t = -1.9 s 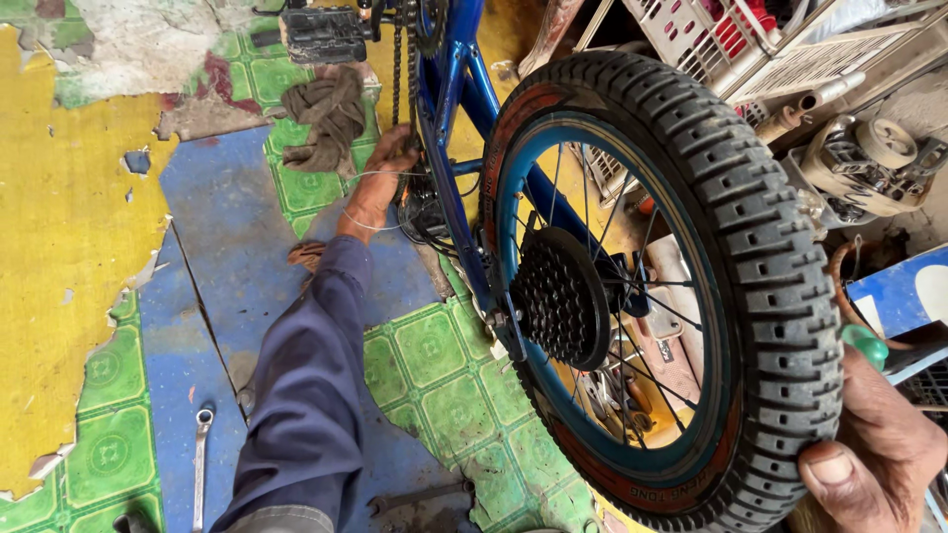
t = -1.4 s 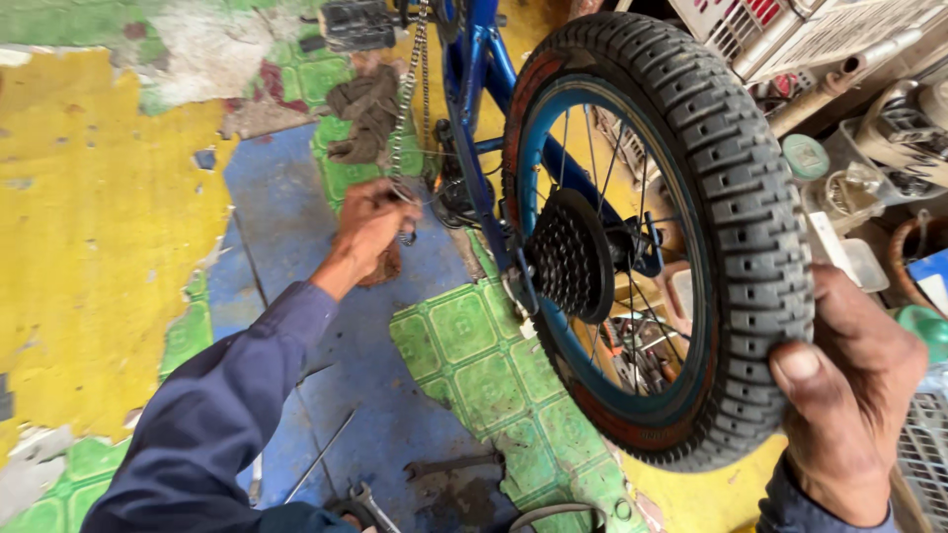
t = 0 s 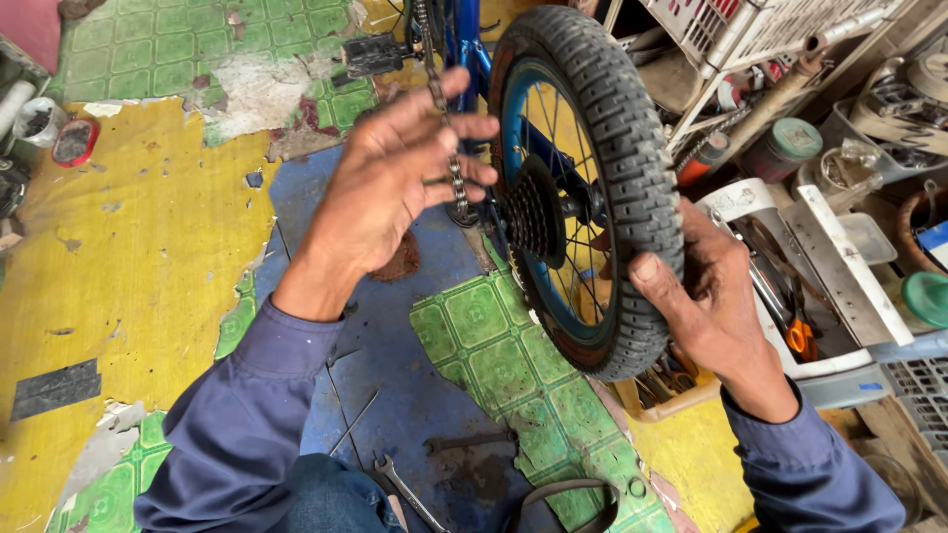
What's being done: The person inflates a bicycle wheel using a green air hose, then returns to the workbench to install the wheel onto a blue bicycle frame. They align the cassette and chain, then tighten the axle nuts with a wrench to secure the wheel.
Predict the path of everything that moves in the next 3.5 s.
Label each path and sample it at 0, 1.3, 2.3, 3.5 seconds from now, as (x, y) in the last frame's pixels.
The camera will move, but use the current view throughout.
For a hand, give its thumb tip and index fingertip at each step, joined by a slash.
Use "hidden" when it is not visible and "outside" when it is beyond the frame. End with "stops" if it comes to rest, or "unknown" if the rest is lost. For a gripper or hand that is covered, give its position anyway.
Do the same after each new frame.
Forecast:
bicycle wheel with blue rim and cassette: (581, 195) (578, 194) (569, 185) (593, 148)
bicycle chain: (444, 118) (445, 126) (454, 144) (433, 150)
left hand: (449, 139)/(463, 77) (495, 241)/(470, 195) (498, 231)/(489, 209) (429, 169)/(451, 143)
right hand: (631, 263)/(620, 228) (605, 251)/(613, 227) (598, 177)/(617, 152) (618, 254)/(644, 242)

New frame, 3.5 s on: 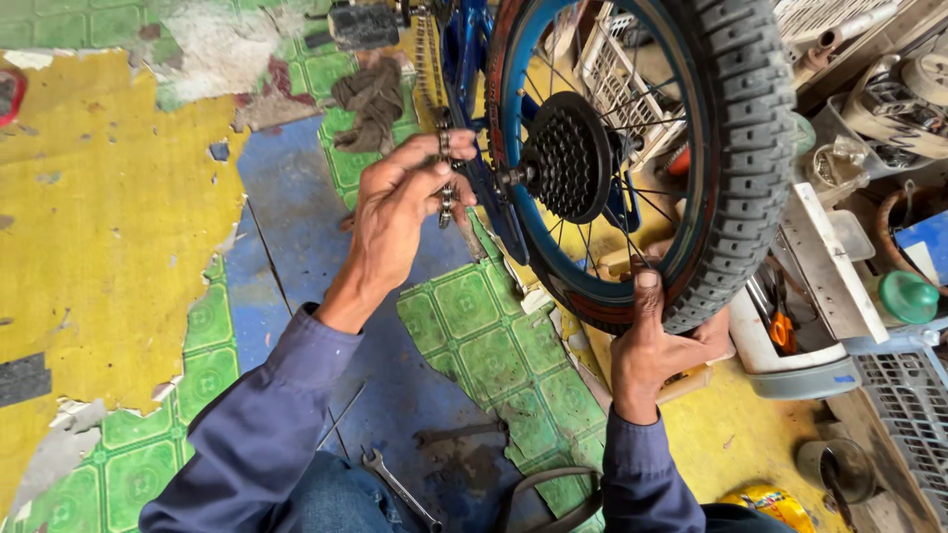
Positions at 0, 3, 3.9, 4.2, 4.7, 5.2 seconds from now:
bicycle wheel with blue rim and cassette: (622, 148) (641, 139) (668, 152) (613, 156) (588, 166) (598, 174)
bicycle chain: (443, 141) hidden (595, 80) (532, 97) (478, 89) (482, 116)
right hand: (644, 265)/(669, 252) (651, 237)/(672, 233) (641, 238)/(665, 238) (596, 266)/(625, 272) (587, 290)/(620, 286) (595, 290)/(625, 285)

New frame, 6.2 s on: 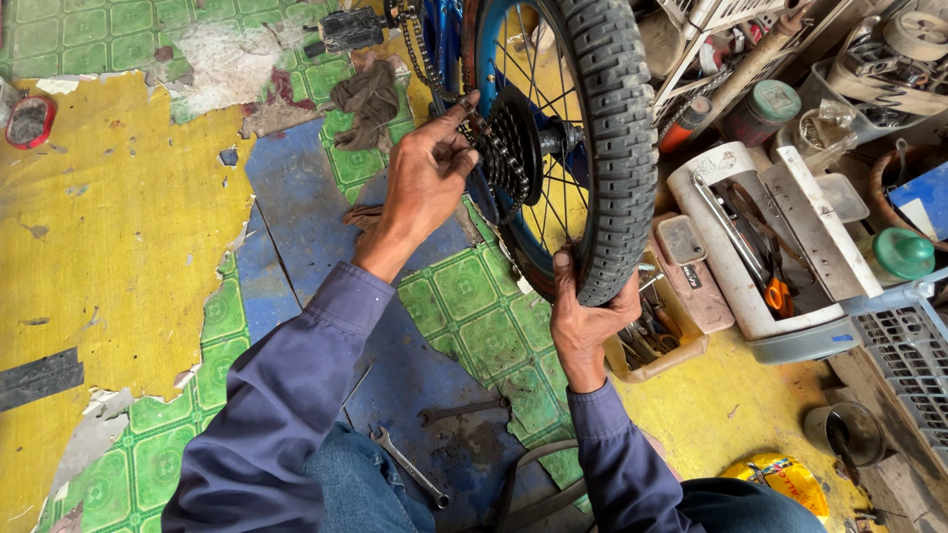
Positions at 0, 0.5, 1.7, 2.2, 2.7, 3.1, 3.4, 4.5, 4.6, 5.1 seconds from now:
bicycle wheel with blue rim and cassette: (560, 141) (557, 138) (561, 140) (560, 135) (531, 132) (512, 133) (542, 128) (516, 134) (534, 139) (547, 145)
bicycle chain: (452, 104) (448, 107) (454, 112) (455, 128) (441, 113) (429, 101) (418, 90) (431, 163) (424, 105) (458, 137)
left hand: (473, 160)/(473, 96) (476, 157)/(472, 108) (482, 156)/(480, 126) (471, 157)/(472, 135) (412, 132)/(421, 157) (414, 135)/(413, 172) (443, 130)/(436, 149) (421, 174)/(436, 185) (431, 176)/(438, 183) (477, 175)/(463, 179)
right hand: (562, 252)/(587, 245) (571, 248)/(593, 239) (584, 252)/(596, 241) (559, 267)/(582, 255) (529, 290)/(577, 249) (530, 296)/(561, 254) (546, 305)/(571, 255) (533, 309)/(556, 272) (565, 303)/(572, 256) (575, 146)/(576, 126)

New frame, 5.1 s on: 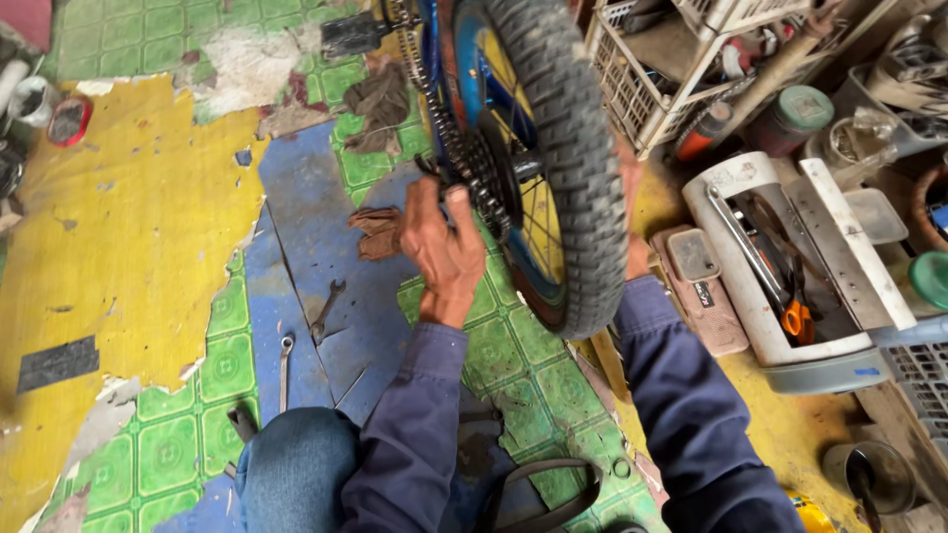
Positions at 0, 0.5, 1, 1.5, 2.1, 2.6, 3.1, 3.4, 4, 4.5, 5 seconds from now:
bicycle wheel with blue rim and cassette: (533, 155) (534, 169) (542, 179) (543, 183) (570, 188) (578, 221) (533, 191) stops
left hand: (456, 186)/(446, 188) (468, 183)/(443, 182) (459, 183)/(449, 191) (454, 188)/(460, 214) (351, 132)/(371, 173) (309, 90)/(327, 124) (225, 77)/(240, 114) (24, 2)/(53, 40) outside outside outside
right hand: (568, 156)/(571, 135) (571, 165)/(573, 144) (566, 176)/(579, 168) (582, 182)/(601, 178) (604, 178)/(614, 171) (611, 233)/(613, 231) (611, 198)/(604, 194) (693, 94)/(686, 125) outside outside outside

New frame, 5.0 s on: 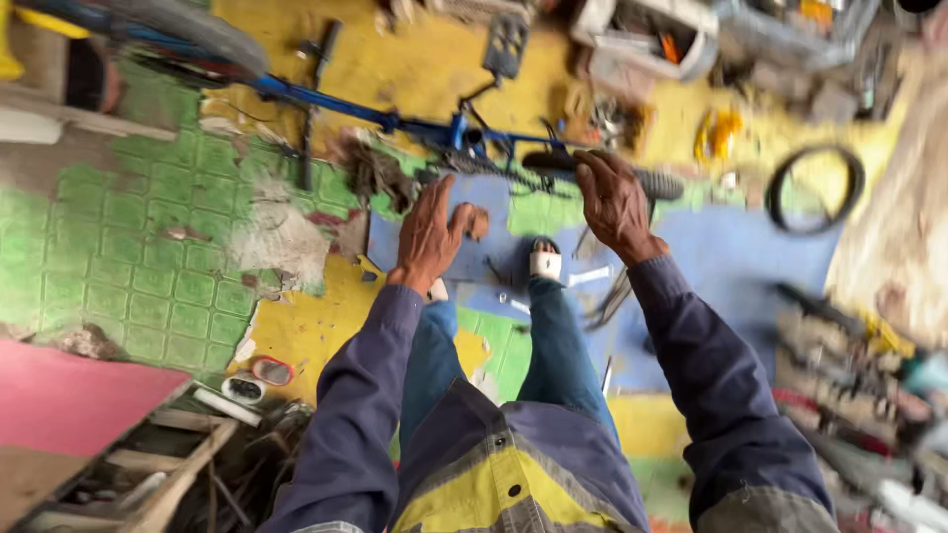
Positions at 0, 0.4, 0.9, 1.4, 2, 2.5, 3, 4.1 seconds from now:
reddish-brown rag: (476, 222) (476, 222) (476, 222) (476, 222) (476, 222) (479, 219) (517, 202) (554, 216)
left hand: (466, 205)/(447, 173) (495, 249)/(484, 222) (522, 273)/(515, 246) (516, 272)/(508, 247) (494, 272)/(487, 257) (483, 214)/(474, 204) (516, 178)/(527, 184) (538, 185)/(556, 196)
right hand: (582, 168)/(579, 153) (608, 252)/(604, 242) (626, 315)/(622, 309) (584, 299)/(583, 293) (524, 271)/(526, 264) (484, 235)/(483, 214) (517, 200)/(524, 183) (562, 196)/(557, 190)

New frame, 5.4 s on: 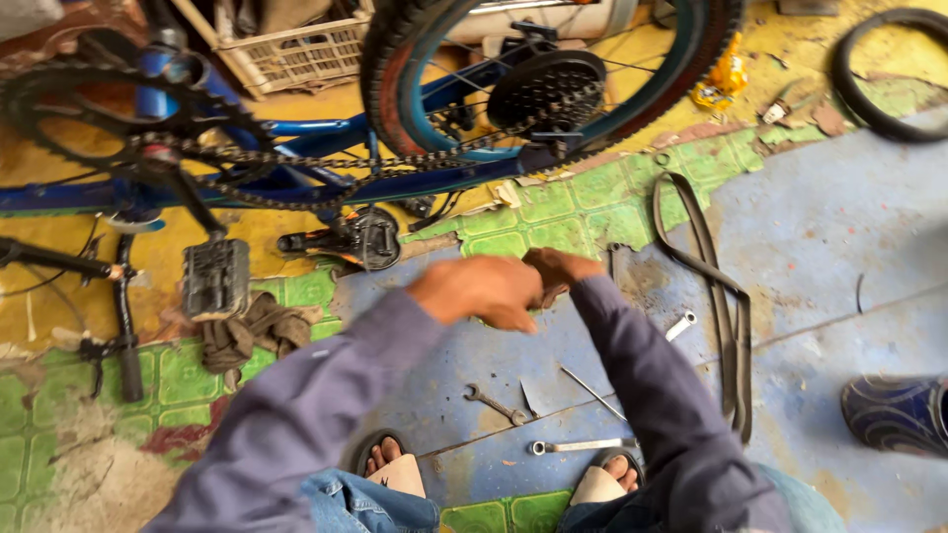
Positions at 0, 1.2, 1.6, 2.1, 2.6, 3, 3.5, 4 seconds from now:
bicycle chain: (363, 160) (341, 150) (512, 71) (503, 76) (495, 79) (485, 105) (371, 94) (362, 81)
reddish-brown rag: (545, 289) (512, 325) stops
left hand: (531, 324)/(518, 307) (505, 97)/(498, 91) (490, 63)/(486, 59) (471, 55)/(463, 53) (460, 69)/(453, 67) (430, 108)/(445, 82) (243, 93)/(229, 60) (111, 66)/(93, 31)
right hand: (507, 247)/(508, 258) (584, 119)/(584, 121) (611, 110)/(618, 113) (594, 123)/(599, 122) (590, 121)/(595, 119) (596, 124)/(595, 113) (599, 118)/(601, 115) (613, 108)/(614, 102)

